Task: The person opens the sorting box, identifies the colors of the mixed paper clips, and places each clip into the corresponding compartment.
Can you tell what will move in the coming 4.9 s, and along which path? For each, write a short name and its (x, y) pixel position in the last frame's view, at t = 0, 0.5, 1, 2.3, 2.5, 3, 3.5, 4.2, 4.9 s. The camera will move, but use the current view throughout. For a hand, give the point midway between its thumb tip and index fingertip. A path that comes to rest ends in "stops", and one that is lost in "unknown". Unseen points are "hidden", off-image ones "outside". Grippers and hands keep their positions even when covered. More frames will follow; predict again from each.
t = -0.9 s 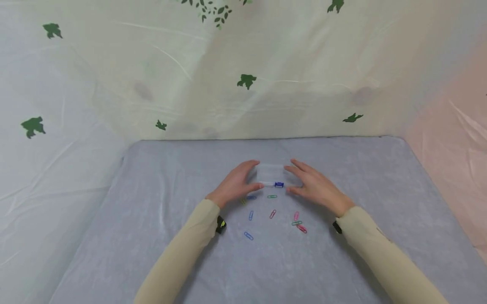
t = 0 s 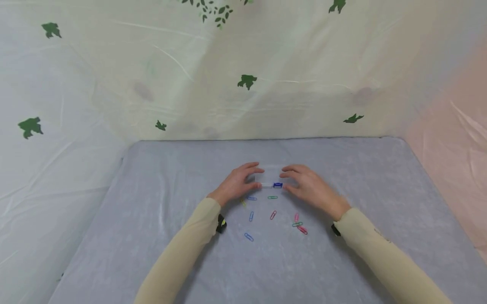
left hand: (263, 178) (263, 179) (264, 180) (262, 178) (260, 174) (256, 171) (258, 175) (258, 174) unknown
right hand: (282, 183) (283, 188) (282, 187) (297, 179) (297, 176) (300, 162) (300, 150) (299, 147) (303, 145)

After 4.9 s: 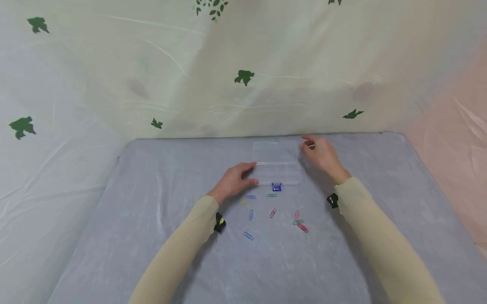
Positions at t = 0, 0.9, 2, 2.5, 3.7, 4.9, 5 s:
pink paper clip: (297, 215) (297, 215) hidden (298, 216) (303, 201) (299, 175) (298, 173)
right hand: (302, 141) (302, 179) (295, 214) (296, 218) (303, 203) (300, 176) (299, 174)

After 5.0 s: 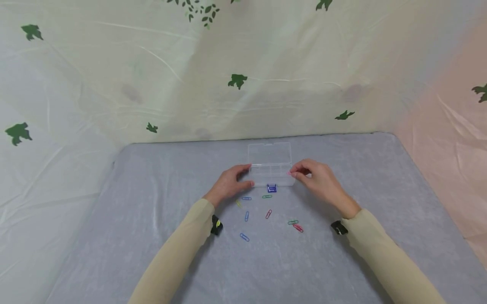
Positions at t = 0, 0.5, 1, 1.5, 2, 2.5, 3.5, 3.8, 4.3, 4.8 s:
right hand: (293, 175) (292, 169) (291, 166) (291, 166) (290, 167) (290, 166) (295, 189) (295, 197) (292, 209) (291, 216)

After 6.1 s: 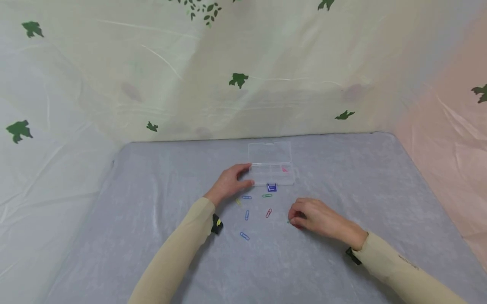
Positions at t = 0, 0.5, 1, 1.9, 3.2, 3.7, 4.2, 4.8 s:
green paper clip: (291, 221) (291, 212) (291, 202) (287, 177) stops
right hand: (292, 222) (294, 211) (293, 204) (289, 178) (284, 175) (284, 176) (284, 175) (290, 186)

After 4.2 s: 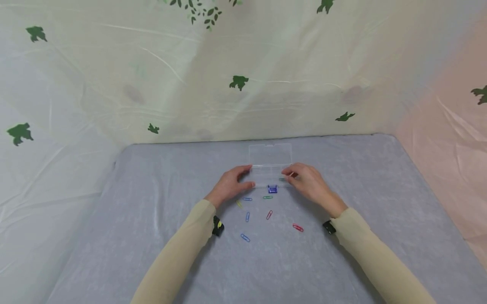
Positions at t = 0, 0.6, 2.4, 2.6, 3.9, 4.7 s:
red paper clip: (298, 228) (298, 228) (297, 227) (297, 227) (297, 227) (302, 212)
right hand: (285, 176) (290, 187) (298, 227) (298, 229) (300, 228) (304, 214)

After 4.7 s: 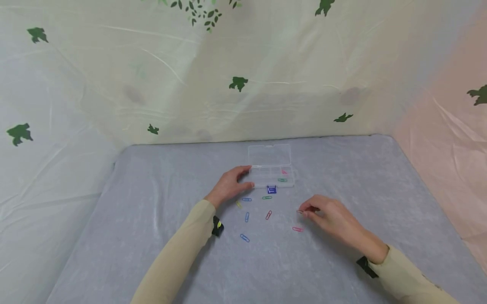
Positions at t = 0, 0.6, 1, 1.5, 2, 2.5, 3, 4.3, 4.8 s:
red paper clip: (301, 212) (297, 196) (293, 186) (286, 176) (281, 169) (276, 166) (275, 169) (275, 175) (275, 175)
right hand: (303, 214) (299, 199) (294, 188) (290, 178) (284, 170) (279, 167) (278, 169) (289, 183) (294, 195)

